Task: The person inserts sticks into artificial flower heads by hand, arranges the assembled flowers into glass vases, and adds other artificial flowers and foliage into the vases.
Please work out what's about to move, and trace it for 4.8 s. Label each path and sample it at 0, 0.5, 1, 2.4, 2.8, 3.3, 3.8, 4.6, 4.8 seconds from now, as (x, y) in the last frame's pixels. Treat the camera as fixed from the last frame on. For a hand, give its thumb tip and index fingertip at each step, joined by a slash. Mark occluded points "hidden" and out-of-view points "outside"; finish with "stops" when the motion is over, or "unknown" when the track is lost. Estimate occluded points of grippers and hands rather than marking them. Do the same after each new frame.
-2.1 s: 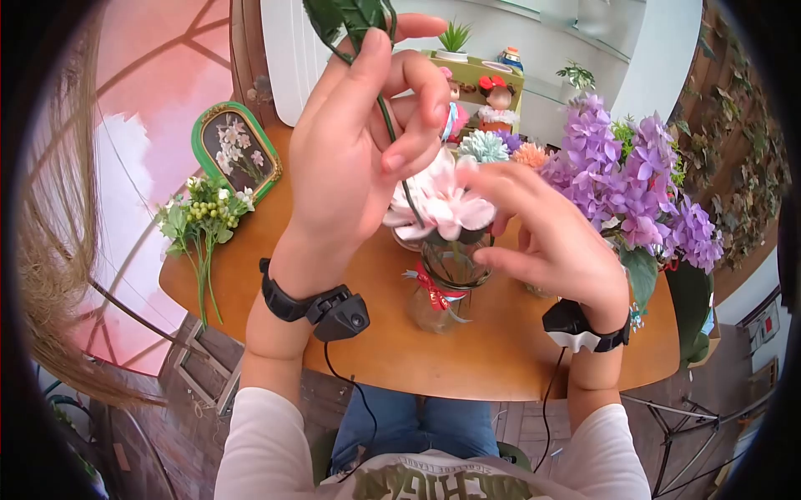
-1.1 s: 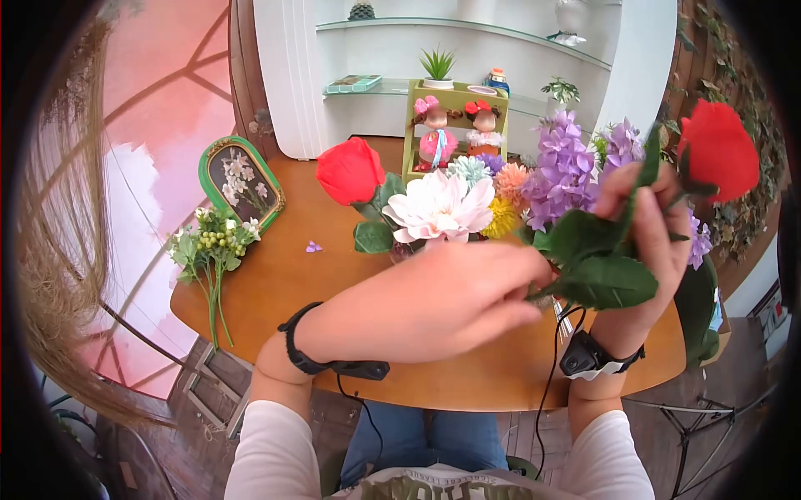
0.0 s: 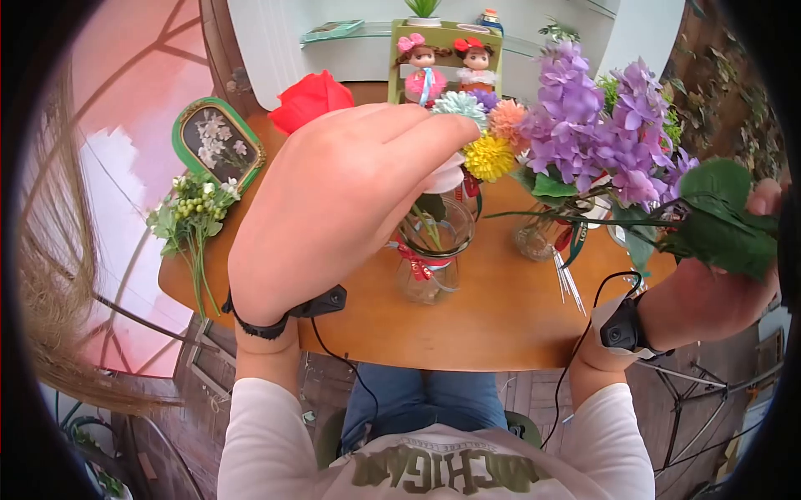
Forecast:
red rose with leafy stem: (732, 219) (534, 96) (497, 132) (494, 149) (478, 213) stops
red rose with leafy stem: (310, 102) (310, 102) (310, 102) (337, 97) (357, 87) (333, 97) (328, 108) stops
pale pink flower with stem: (441, 175) (434, 170) (425, 163) (385, 165) (387, 157) (707, 86) hidden hidden hidden
glass vase with green ribbon: (544, 234) (544, 234) (544, 234) (544, 234) (544, 234) (544, 234) (544, 234) (572, 227) (571, 207)
left hand: (413, 185)/(462, 128) (408, 176)/(401, 161) (399, 195)/(429, 130) (359, 123)/(350, 68) (377, 110)/(368, 57) (360, 100)/(350, 45) (555, 324)/(577, 302) (580, 262)/(584, 224) (582, 263)/(599, 236)

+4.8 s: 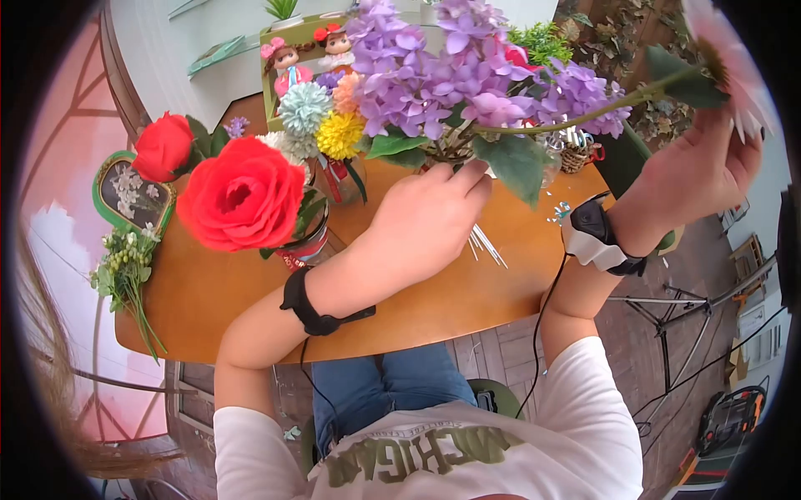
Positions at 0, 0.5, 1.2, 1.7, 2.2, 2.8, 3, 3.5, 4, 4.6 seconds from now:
pale pink flower with stem: (726, 69) (747, 112) (708, 105) (698, 101) (658, 73) (671, 52) (636, 46) (520, 49) (506, 53) (489, 60)
purple hydrangea bunch: (476, 72) (438, 72) (462, 84) (461, 86) (389, 60) (374, 87) (431, 126) (488, 150) (382, 149) (462, 137)
glass vase with green ribbon: (448, 160) (470, 191) (461, 200) (457, 205) (449, 165) (453, 181) (469, 222) (432, 214) (432, 223) (431, 235)
left hand: (464, 215)/(476, 181) (469, 191)/(477, 148) (460, 202)/(456, 175) (464, 197)/(466, 172) (444, 191)/(445, 153) (461, 202)/(456, 157) (464, 227)/(455, 187) (420, 259)/(419, 231) (373, 224)/(378, 210) (401, 264)/(408, 243)
right hand: (721, 93)/(734, 91) (737, 125)/(744, 124) (707, 118)/(709, 125) (692, 102)/(693, 106) (649, 33)/(648, 27) (663, 59)/(684, 55) (566, 34)/(580, 12) (525, 63)/(530, 54) (643, 54)/(651, 54) (521, 94)/(521, 81)

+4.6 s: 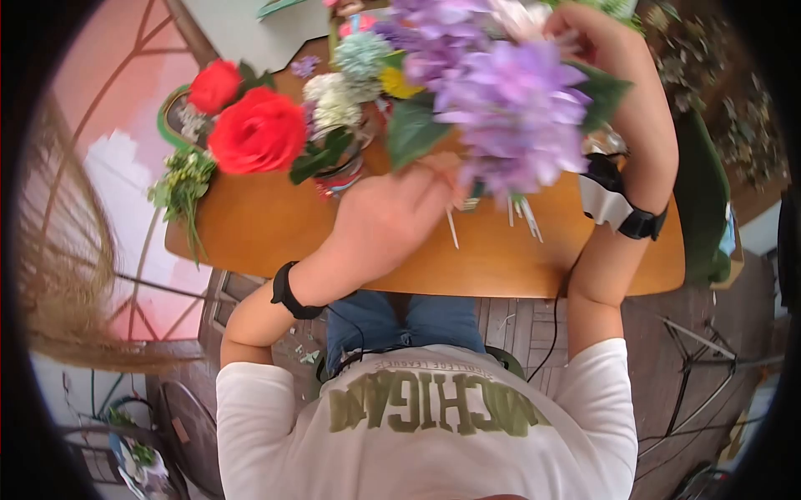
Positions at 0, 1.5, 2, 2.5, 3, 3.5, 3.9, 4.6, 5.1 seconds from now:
pale pink flower with stem: (522, 18) hidden hidden hidden hidden hidden hidden (539, 43) (539, 43)
purple hydrangea bunch: (494, 94) (489, 52) stops
glass vase with green ribbon: (468, 190) (495, 169) stops
peach pompom flower: hidden (313, 38) (325, 46) (333, 61) stops
green foliage sprig with yellow flowers: (180, 184) (180, 184) (180, 184) (180, 184) (180, 184) (180, 184) (183, 183) (50, 159) hidden
white rose sprig with leaves: (183, 171) (183, 171) (183, 171) (183, 171) (183, 171) (183, 171) (188, 171) (47, 269) (41, 192)
green berry sprig: (189, 176) (189, 176) (189, 176) (189, 176) (189, 176) (189, 176) (196, 174) (72, 276) (69, 203)
left hand: (420, 210)/(429, 190) (302, 57)/(294, 54) (315, 66)/(307, 60) (317, 73)/(314, 68) (234, 48)/(237, 46) (177, 182)/(163, 192) (186, 211)/(181, 216) (98, 171)/(102, 156) (107, 101)/(99, 78)
right hand: (560, 57)/(561, 44) (607, 28)/(600, 12) (601, 31)/(595, 12) (578, 19)/(570, 4) (625, 15)/outside outside outside (758, 151)/(756, 126) (289, 222)/(282, 82)

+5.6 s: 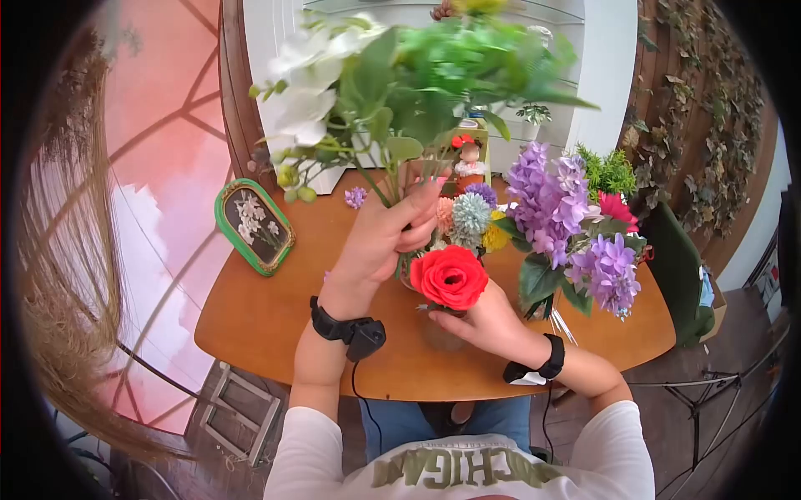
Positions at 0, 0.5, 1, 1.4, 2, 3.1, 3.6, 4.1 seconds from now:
red rose with leafy stem: (448, 278) (477, 263) (583, 277) (743, 232) hidden (631, 224) (623, 239) (623, 239)
red rose with leafy stem: (413, 210) (444, 207) (563, 201) (746, 213) hidden (599, 192) (612, 206) (612, 206)
green foliage sprig with yellow flowers: (476, 69) (312, 70) (293, 158) (330, 147) (415, 60) (436, 58) (390, 76) (386, 112)
white rose sprig with leaves: (325, 87) (152, 125) (234, 139) (269, 149) (317, 73) (334, 79) (309, 132) (313, 137)
green berry sprig: (300, 172) (185, 211) (212, 183) (236, 202) (313, 157) (347, 169) (312, 196) (293, 200)
left hand: (425, 180)/(445, 171) (339, 169)/(376, 165) (323, 152)/(363, 146) (348, 160)/(381, 147) (366, 158)/(393, 153) (398, 164)/(418, 156) (396, 167)/(415, 156) (417, 171)/(435, 164)
right hand: (437, 317)/(437, 275) (434, 286)/(435, 257) (485, 270)/(482, 264) (766, 206)/(751, 181) (661, 197)/(651, 199) (597, 237)/(590, 204) (656, 206)/(651, 176) (633, 230)/(619, 199)

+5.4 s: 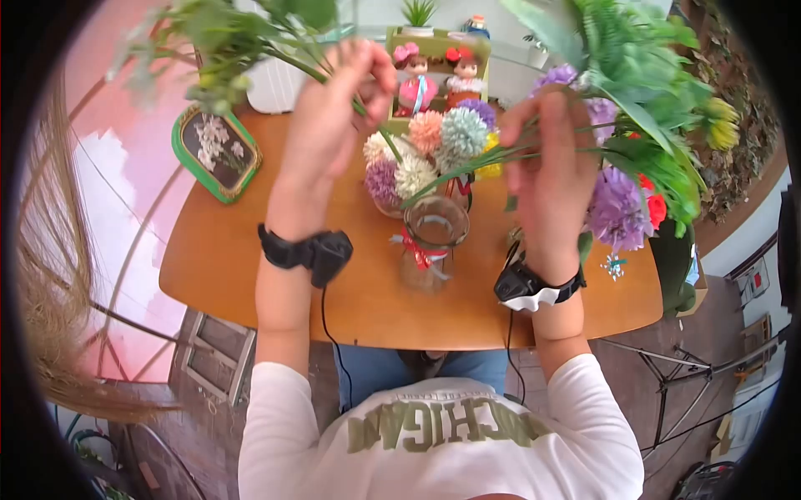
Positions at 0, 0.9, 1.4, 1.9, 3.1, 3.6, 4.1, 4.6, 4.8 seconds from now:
green foliage sprig with yellow flowers: (632, 87) (406, 174) (429, 203) stops
white rose sprig with leaves: (213, 37) (58, 134) (676, 135) (693, 134) (507, 153) (484, 230) stops
green berry sprig: (215, 81) (67, 190) (430, 104) (452, 100) (106, 125) (150, 57) (537, 127) (742, 205) (759, 237)
left hand: (362, 44)/(385, 58) (113, 117)/(163, 117) (550, 211)/(551, 272) (574, 265)/(564, 297) (303, 72)/(420, 56) (267, 78)/(450, 90) (488, 212)/(471, 181) (508, 227)/(500, 112) (503, 234)/(528, 115)
right hand: (546, 94)/(523, 107) (452, 203)/(460, 183) (585, 220)/(527, 151) (545, 213)/(536, 167) (514, 214)/(512, 175) (674, 184)/(673, 155) (560, 300)/(632, 102) (706, 218)/(700, 185) (725, 216)/(732, 189)

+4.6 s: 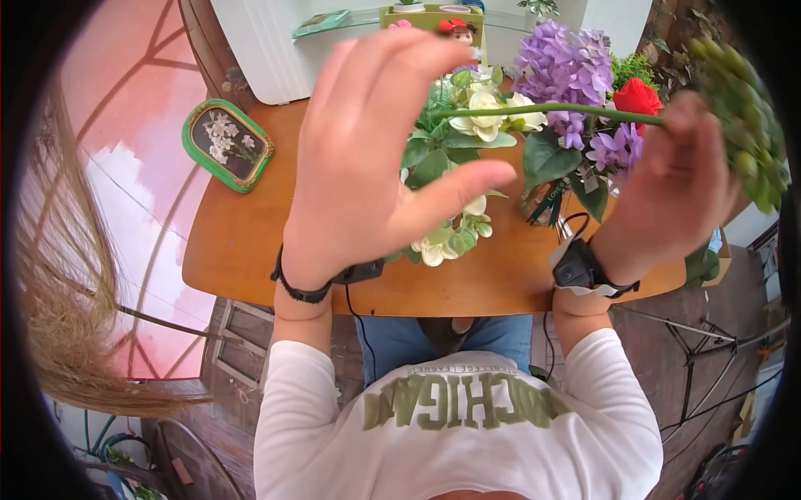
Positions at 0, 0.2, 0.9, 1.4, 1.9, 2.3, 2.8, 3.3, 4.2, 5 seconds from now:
green foliage sprig with yellow flowers: (432, 119) (432, 119) (404, 91) (394, 91) (394, 81) (407, 83) (406, 109) (406, 109) (398, 171) (409, 215)
white rose sprig with leaves: (463, 169) (463, 169) (424, 186) (412, 193) (405, 198) (390, 191) (413, 193) (427, 179) (440, 254) (548, 168)
green berry sprig: (738, 119) (769, 166) (572, 65) (574, 66) (456, 108) (475, 121) (481, 167) (521, 145) (547, 190) (501, 92)
left hand: (493, 166)/(461, 53) (494, 178)/(497, 56) (391, 224)/(410, 190) (384, 226)/(394, 198) (382, 207)/(399, 180) (357, 183)/(375, 125) (376, 98)/(396, 52) (319, 98)/(328, 75) (398, 249)/(408, 213) (355, 223)/(382, 190)
right hand: (707, 145)/(694, 109) (731, 149)/(735, 122) (541, 95)/(565, 59) (538, 106)/(576, 66) (459, 169)/(487, 116) (505, 163)/(550, 0) (470, 221)/(458, 143) (614, 284)/(643, 259) (436, 219)/(429, 196) (505, 239)/(493, 214)

